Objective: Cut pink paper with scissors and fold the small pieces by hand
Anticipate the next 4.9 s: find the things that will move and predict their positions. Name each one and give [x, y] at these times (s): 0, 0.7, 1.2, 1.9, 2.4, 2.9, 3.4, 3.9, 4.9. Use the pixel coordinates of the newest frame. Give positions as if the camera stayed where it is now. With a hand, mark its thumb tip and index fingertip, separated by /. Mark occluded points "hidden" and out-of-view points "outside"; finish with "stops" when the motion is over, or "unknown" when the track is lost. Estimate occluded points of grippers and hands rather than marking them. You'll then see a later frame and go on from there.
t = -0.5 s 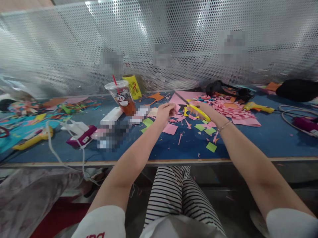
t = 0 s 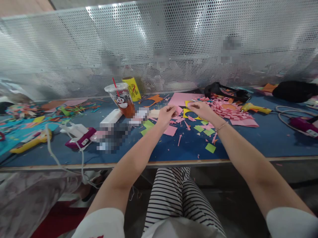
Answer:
yellow-handled scissors: [201, 114] [201, 114] [201, 114] [201, 114] [201, 114] [203, 115] [196, 105] [185, 111] [183, 112]
small pink paper piece: [178, 110] [183, 111] [182, 111] [183, 111] [183, 110] [177, 106] [173, 105] [169, 102] [169, 100]
left hand: [178, 107]/[177, 109] [183, 110]/[182, 111] [182, 115]/[181, 110] [181, 112]/[181, 108] [184, 113]/[182, 114] [179, 108]/[176, 110] [175, 105]/[172, 107] [169, 100]/[168, 103] [169, 99]/[168, 103]

